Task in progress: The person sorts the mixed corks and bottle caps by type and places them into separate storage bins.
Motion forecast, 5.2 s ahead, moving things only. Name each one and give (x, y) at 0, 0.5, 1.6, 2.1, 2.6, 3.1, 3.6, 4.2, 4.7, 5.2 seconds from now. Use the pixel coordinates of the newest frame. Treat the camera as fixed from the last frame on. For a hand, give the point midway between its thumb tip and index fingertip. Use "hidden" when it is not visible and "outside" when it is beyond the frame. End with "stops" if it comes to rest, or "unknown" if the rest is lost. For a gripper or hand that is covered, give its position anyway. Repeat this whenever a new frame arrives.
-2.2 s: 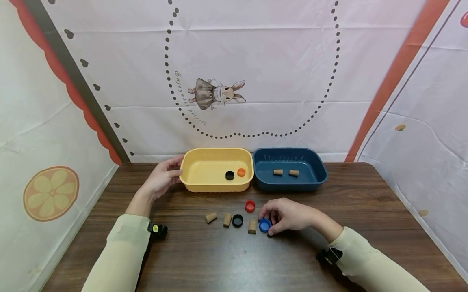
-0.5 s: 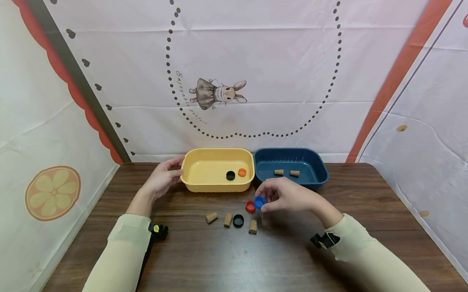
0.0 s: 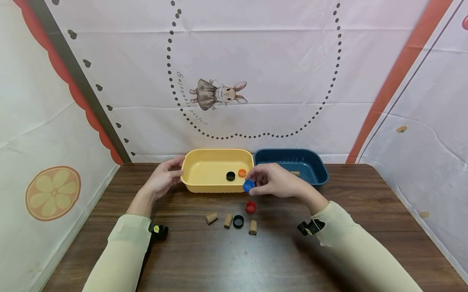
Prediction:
blue bottle cap: (249, 187) (235, 174) (221, 171) (221, 179) stops
right hand: (244, 187) (231, 176) (217, 172) (218, 172) (221, 171) (226, 176) (233, 183) (242, 192) (248, 204) (250, 222)

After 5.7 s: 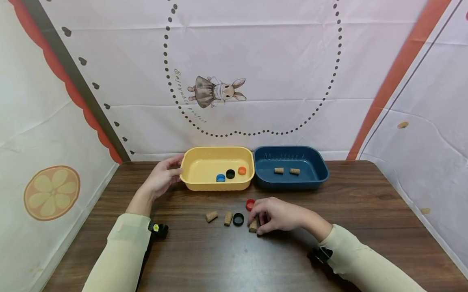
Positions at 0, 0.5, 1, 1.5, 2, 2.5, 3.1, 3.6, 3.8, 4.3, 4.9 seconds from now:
tan cork: (253, 225) (255, 229) (257, 224) (264, 206) (271, 184) (272, 169) (269, 162) (269, 170) stops
right hand: (251, 229) (253, 232) (254, 227) (260, 209) (269, 186) (270, 172) (266, 165) (266, 164) (266, 163) (263, 165) (261, 174)

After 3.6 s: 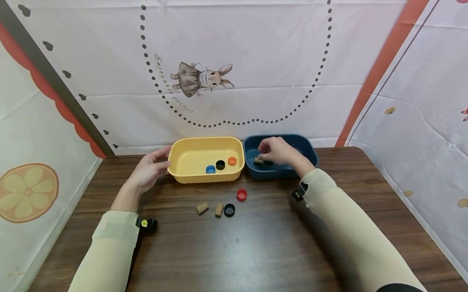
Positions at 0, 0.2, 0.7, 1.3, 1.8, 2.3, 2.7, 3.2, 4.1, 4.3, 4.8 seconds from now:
right hand: (256, 155) (256, 154) (253, 156) (250, 166) (246, 180) (243, 190) (239, 194) stops

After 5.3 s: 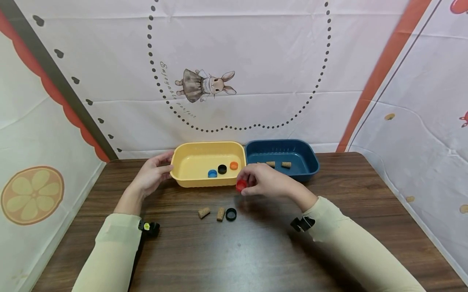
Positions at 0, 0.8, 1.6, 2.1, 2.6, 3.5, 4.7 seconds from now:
red bottle cap: (241, 186) (234, 167) (231, 163) (234, 173) stops
right hand: (237, 189) (229, 170) (226, 166) (227, 162) (229, 168) (231, 199) (228, 217)

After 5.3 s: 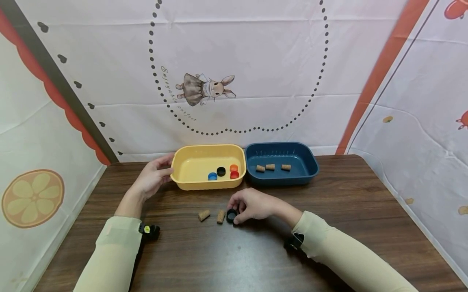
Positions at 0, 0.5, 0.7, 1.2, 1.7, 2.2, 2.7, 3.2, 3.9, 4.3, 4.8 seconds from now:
black bottle cap: (232, 215) (232, 204) (232, 198) (230, 180) (227, 168) (226, 160) (224, 155) (224, 155) (225, 164) stops
right hand: (229, 217) (229, 206) (228, 200) (226, 182) (223, 170) (222, 162) (219, 157) (220, 153) (221, 154) (219, 164) (218, 178)

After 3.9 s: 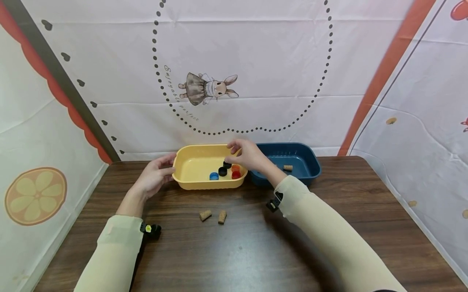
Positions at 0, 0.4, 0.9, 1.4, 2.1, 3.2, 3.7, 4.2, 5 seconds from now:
tan cork: (222, 217) (222, 217) (222, 217) (222, 217) (222, 217) (221, 217) (222, 212) (231, 198) (260, 177)
right hand: (223, 154) (221, 164) (220, 178) (220, 193) (219, 211) (218, 219) (220, 213) (228, 201) (257, 178)

